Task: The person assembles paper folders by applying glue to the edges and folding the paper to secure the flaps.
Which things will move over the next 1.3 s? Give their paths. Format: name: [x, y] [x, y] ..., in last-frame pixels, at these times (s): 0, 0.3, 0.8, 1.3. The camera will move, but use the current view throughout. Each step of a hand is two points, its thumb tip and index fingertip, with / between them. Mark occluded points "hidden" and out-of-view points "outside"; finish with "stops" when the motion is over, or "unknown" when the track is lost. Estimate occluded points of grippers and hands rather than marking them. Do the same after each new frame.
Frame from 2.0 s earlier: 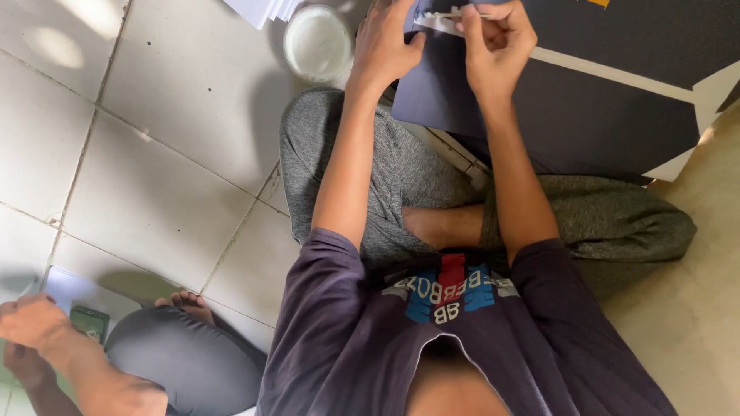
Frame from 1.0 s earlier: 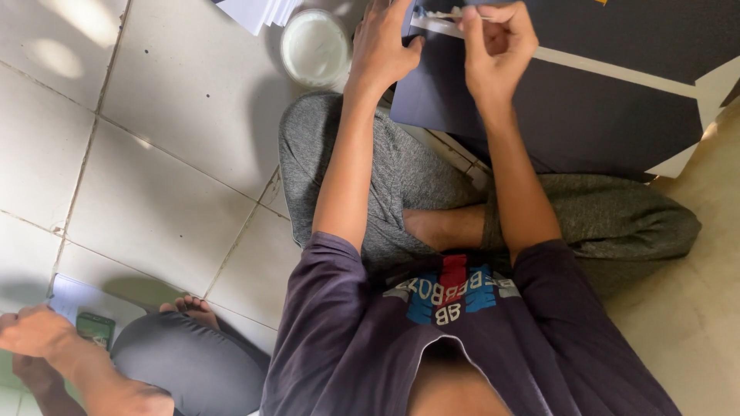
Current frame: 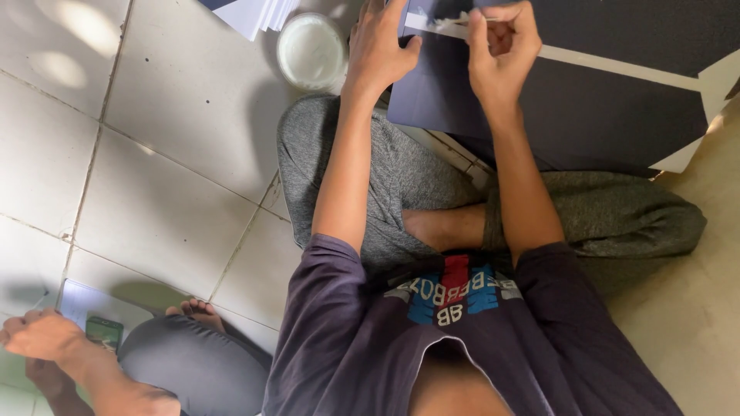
small glue brush: [462, 20] [463, 15] [470, 22] [486, 28]
right hand: [477, 16]/[484, 22] [480, 16]/[482, 19] [486, 18]/[492, 24] [507, 18]/[509, 24]

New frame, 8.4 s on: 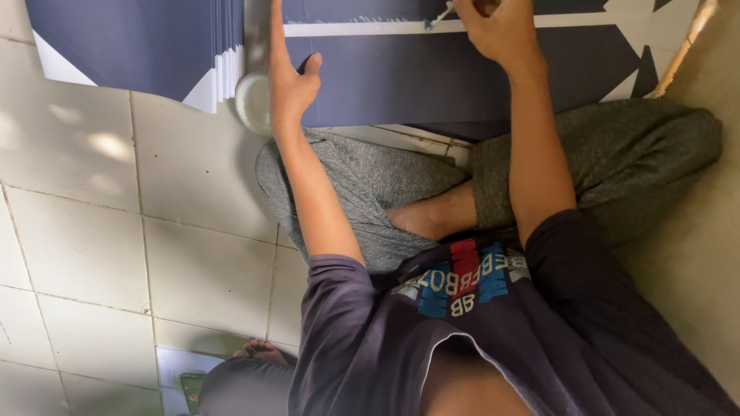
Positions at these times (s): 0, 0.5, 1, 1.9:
small glue brush: [445, 12] [469, 7] [496, 2] [474, 2]
navy paper folder with gold lettering: [457, 40] [464, 40] [471, 31] [462, 34]
left hand: [314, 56]/outside [308, 57]/outside [425, 30]/outside [428, 29]/outside

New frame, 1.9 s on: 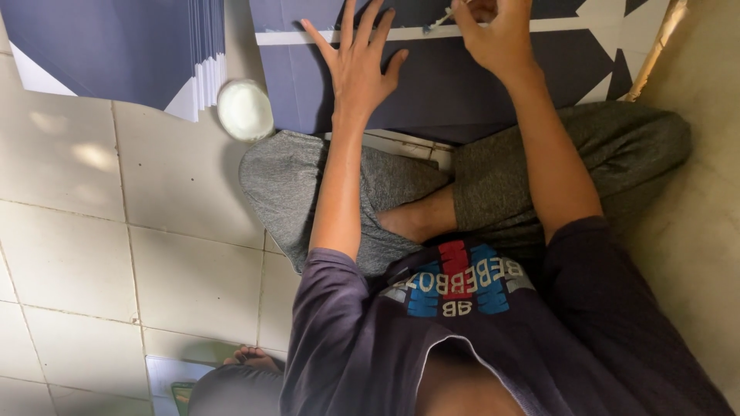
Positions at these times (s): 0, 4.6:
left hand: [404, 42]/[395, 13] [391, 36]/[381, 5]

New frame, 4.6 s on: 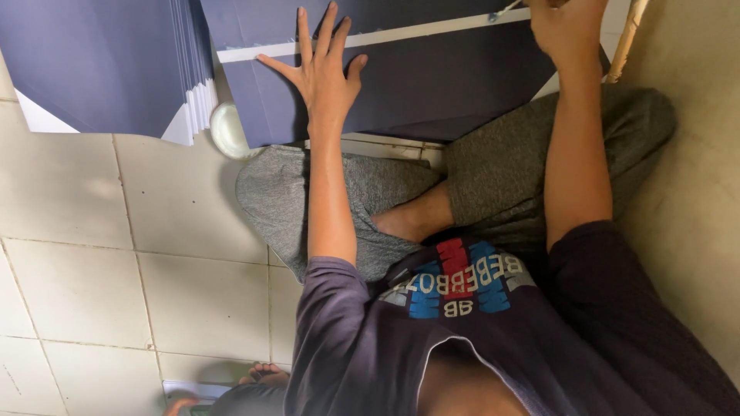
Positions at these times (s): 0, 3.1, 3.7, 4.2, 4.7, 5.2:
small glue brush: hidden outside [94, 98] [154, 92] [205, 112] [205, 112]
navy paper folder with gold lettering: [416, 49] outside outside outside [423, 11] [428, 41]
left hand: [364, 47]/[351, 20] [325, 57]/[296, 30] [336, 59]/[295, 28] [321, 63]/[302, 39] [315, 35]/[268, 4] [295, 86]/[302, 75]

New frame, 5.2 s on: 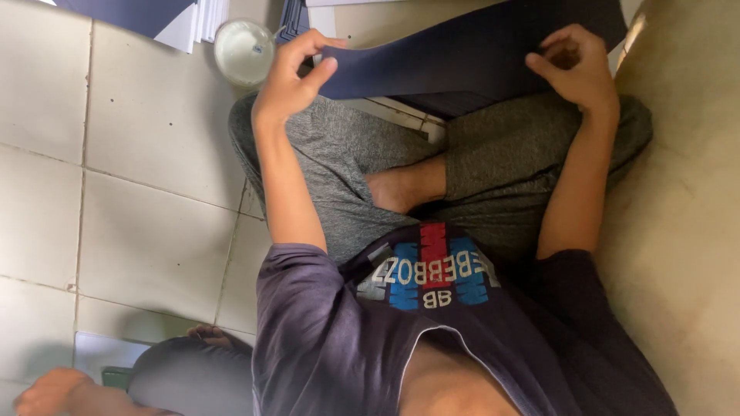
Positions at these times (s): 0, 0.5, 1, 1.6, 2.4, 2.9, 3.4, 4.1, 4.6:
navy paper folder with gold lettering: [462, 52] [465, 40] [463, 33] [482, 30] [481, 26] [483, 25] [477, 28] [473, 4] [469, 4]
left hand: [334, 58]/[343, 50] [423, 111]/[449, 62] [390, 106]/[435, 91] [439, 121]/[466, 96] [440, 121]/[457, 87] [442, 123]/[453, 78] [441, 117]/[440, 55] [411, 51]/outside [404, 52]/outside
right hand: [527, 57]/[541, 47] [480, 65]/[488, 47] [514, 55]/[517, 29] unknown

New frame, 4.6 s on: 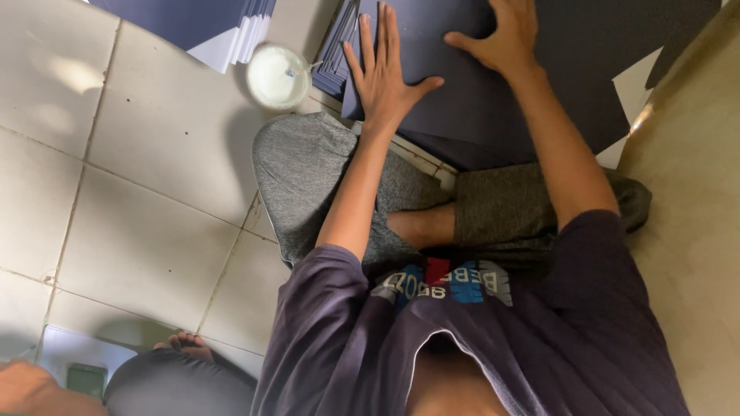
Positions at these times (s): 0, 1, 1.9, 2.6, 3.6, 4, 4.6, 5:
navy paper folder with gold lettering: [520, 46] [502, 46] [508, 51] [498, 65] [511, 69] [502, 64] [493, 61] [501, 47]
left hand: [451, 80]/[391, 16] [381, 39]/[358, 12] [399, 44]/[360, 17] [372, 43]/[358, 14] [418, 62]/[371, 25] [400, 66]/[366, 21] [419, 58]/[374, 16] [399, 60]/[376, 19]
right hand: [446, 37]/outside [383, 70]/[363, 42] [437, 71]/[420, 44] [496, 108]/[491, 68] [443, 72]/[418, 32] [411, 63]/[396, 33] [545, 96]/[523, 56] [625, 106]/[629, 87]

